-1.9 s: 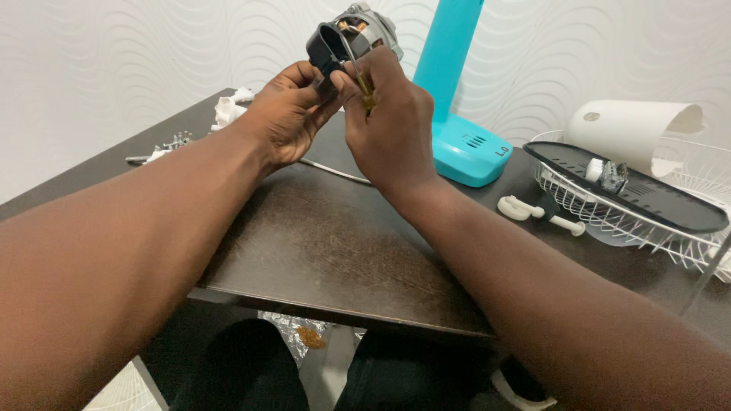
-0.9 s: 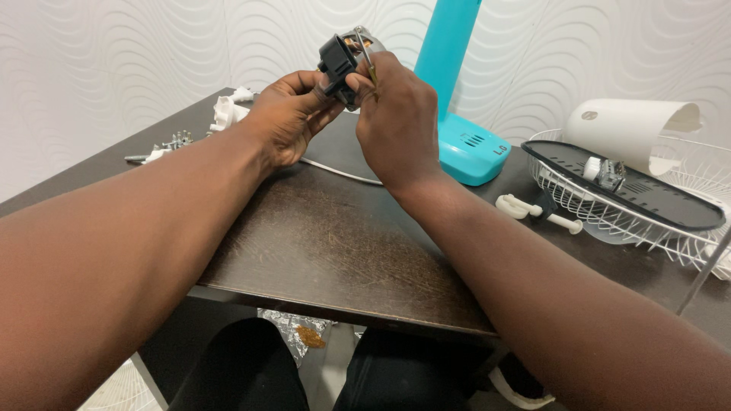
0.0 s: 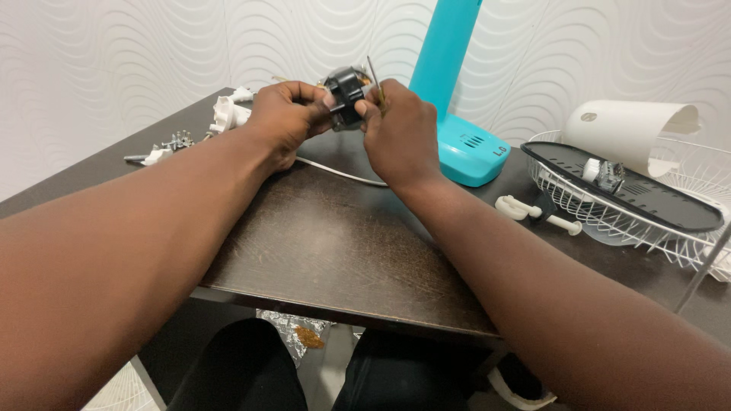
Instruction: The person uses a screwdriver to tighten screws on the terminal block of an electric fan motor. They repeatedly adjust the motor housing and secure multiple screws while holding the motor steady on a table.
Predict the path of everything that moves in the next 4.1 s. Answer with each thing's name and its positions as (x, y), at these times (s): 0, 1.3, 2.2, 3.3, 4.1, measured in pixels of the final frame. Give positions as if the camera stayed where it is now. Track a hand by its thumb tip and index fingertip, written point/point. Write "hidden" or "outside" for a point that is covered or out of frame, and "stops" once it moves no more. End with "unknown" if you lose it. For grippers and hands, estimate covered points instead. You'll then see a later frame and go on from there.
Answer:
grey metal fan motor with black housing: (348, 95) (352, 113) (355, 117) (354, 117) (358, 123)
yellow-handled screwdriver: (378, 88) (399, 111) (401, 89) (399, 98) (401, 98)
left hand: (335, 100)/(328, 101) (342, 122)/(331, 122) (348, 126)/(337, 125) (347, 124)/(338, 118) (359, 113)/(356, 104)
right hand: (359, 99)/(368, 108) (373, 136)/(384, 142) (367, 104)/(376, 99) (364, 111)/(373, 107) (362, 110)/(371, 106)

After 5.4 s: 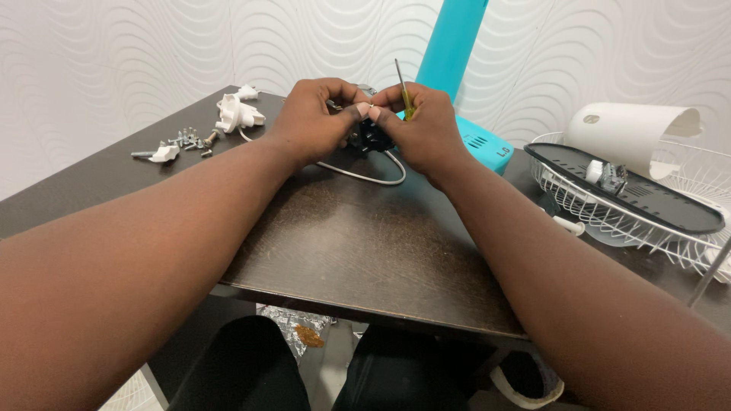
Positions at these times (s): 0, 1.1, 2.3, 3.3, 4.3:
grey metal fan motor with black housing: (367, 123) (365, 118) (345, 104) stops
yellow-handled screwdriver: (405, 97) (416, 94) (355, 115) (352, 120) (341, 125)
left hand: (368, 108)/(366, 108) (353, 104)/(348, 105) (215, 126)/(208, 116) (174, 97)/(175, 96) (188, 122)/(173, 131)
right hand: (367, 111)/(373, 110) (385, 107)/(392, 107) (331, 133)/(336, 127) (324, 137)/(331, 134) (316, 149)/(321, 145)

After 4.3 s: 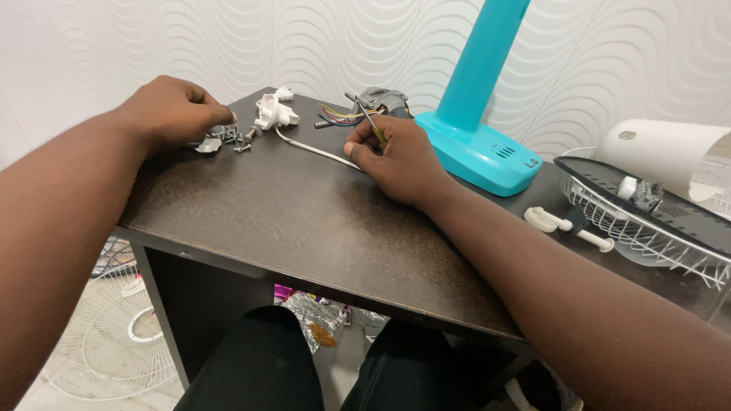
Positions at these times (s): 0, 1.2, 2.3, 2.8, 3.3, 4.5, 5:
grey metal fan motor with black housing: (382, 104) (382, 104) (382, 104) (391, 118) stops
yellow-handled screwdriver: (375, 128) (377, 130) (422, 106) (442, 100) (434, 104) (431, 107) (435, 99)
small metal screw: hidden (228, 119) (386, 111) (408, 106) (403, 109) (405, 109) hidden
left hand: (230, 119)/(216, 127) (229, 115)/(219, 121) (384, 105)/(388, 115) (392, 142)/(387, 136) (392, 121)/(382, 124) (402, 159)/(371, 120) (402, 149)/(371, 113)
right hand: (349, 150)/(354, 147) (349, 149)/(355, 148) (391, 116)/(397, 118) (412, 110)/(421, 112) (406, 114)/(416, 112) (410, 110)/(421, 108) (413, 104)/(424, 105)

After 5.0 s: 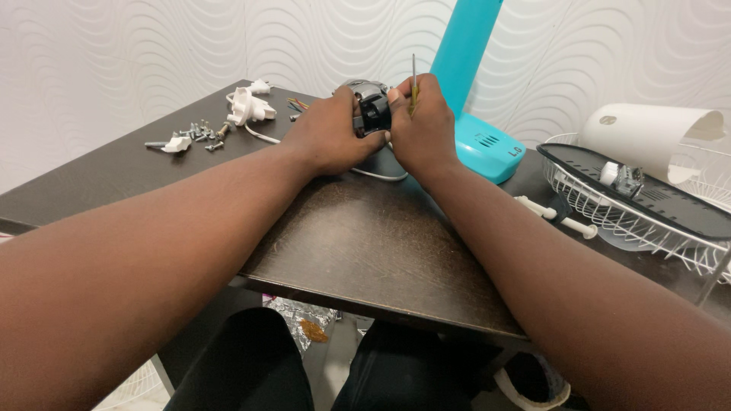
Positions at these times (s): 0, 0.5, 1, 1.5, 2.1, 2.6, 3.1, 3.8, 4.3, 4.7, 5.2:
yellow-handled screwdriver: (415, 89) (422, 86) (419, 88) (419, 84) (413, 89) (400, 84) (391, 91) (407, 95) (426, 89) (414, 90) (408, 83)
small metal screw: hidden hidden hidden hidden hidden hidden hidden (379, 108) (377, 105) (373, 100) (369, 95)
left hand: (384, 140)/(351, 105) (386, 137)/(353, 110) (384, 141)/(350, 117) (382, 129)/(346, 117) (382, 125)/(346, 115) (380, 142)/(351, 114) (382, 151)/(356, 113) (380, 152)/(359, 114) (380, 150)/(357, 112) (384, 144)/(353, 113) (376, 135)/(345, 106)
right hand: (393, 94)/(404, 95) (402, 87)/(411, 93) (398, 94)/(409, 96) (395, 86)/(405, 88) (390, 92)/(399, 92) (381, 98)/(391, 91) (385, 108)/(396, 102) (386, 114)/(396, 110) (384, 107)/(398, 109) (381, 93)/(409, 97) (386, 79)/(392, 63)

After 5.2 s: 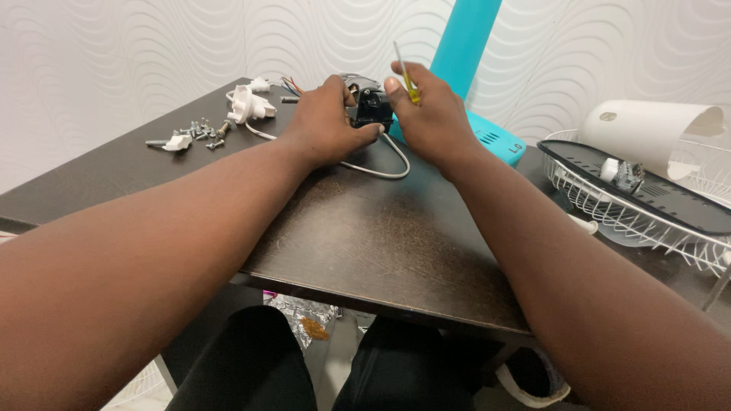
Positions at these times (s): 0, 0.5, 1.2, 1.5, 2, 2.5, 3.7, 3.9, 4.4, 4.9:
yellow-handled screwdriver: (408, 80) (388, 91) (389, 97) (379, 99) (385, 102) (384, 103) (390, 102) (385, 102) (387, 100) (377, 101)
right hand: (386, 76)/(391, 60) (388, 100)/(397, 89) (389, 103)/(388, 89) (385, 102)/(390, 98) (389, 110)/(390, 96) (385, 108)/(395, 94) (385, 98)/(408, 113) (383, 110)/(404, 105) (383, 101)/(405, 112) (387, 100)/(408, 130)

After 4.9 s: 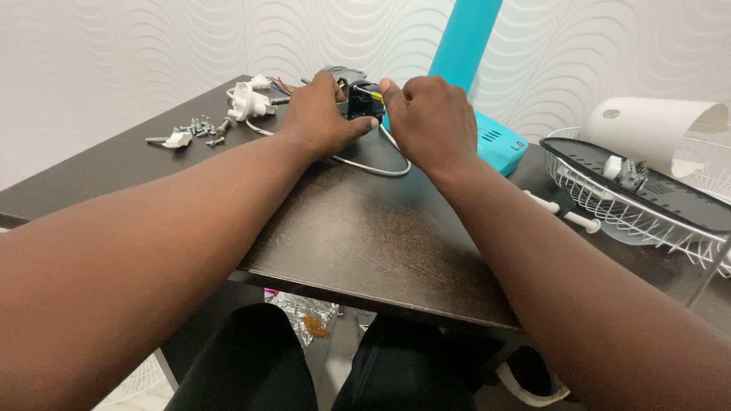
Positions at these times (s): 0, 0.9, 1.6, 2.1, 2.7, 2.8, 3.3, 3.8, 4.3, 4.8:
yellow-handled screwdriver: (377, 97) (388, 98) (381, 102) (376, 96) (387, 100) (383, 99) (381, 96) (379, 96) (371, 97) (384, 79)
left hand: (371, 128)/(334, 96) (372, 128)/(334, 96) (372, 127)/(333, 96) (369, 128)/(333, 96) (369, 131)/(332, 100) (371, 128)/(332, 98) (372, 126)/(332, 97) (370, 126)/(332, 97) (371, 130)/(334, 100) (372, 109)/(329, 96)
right hand: (388, 96)/(409, 126) (377, 94)/(405, 108) (379, 111)/(400, 113) (383, 94)/(400, 109) (378, 94)/(403, 108) (378, 103)/(400, 94) (373, 95)/(397, 105) (380, 97)/(397, 104) (379, 94)/(396, 125) (393, 76)/(404, 122)

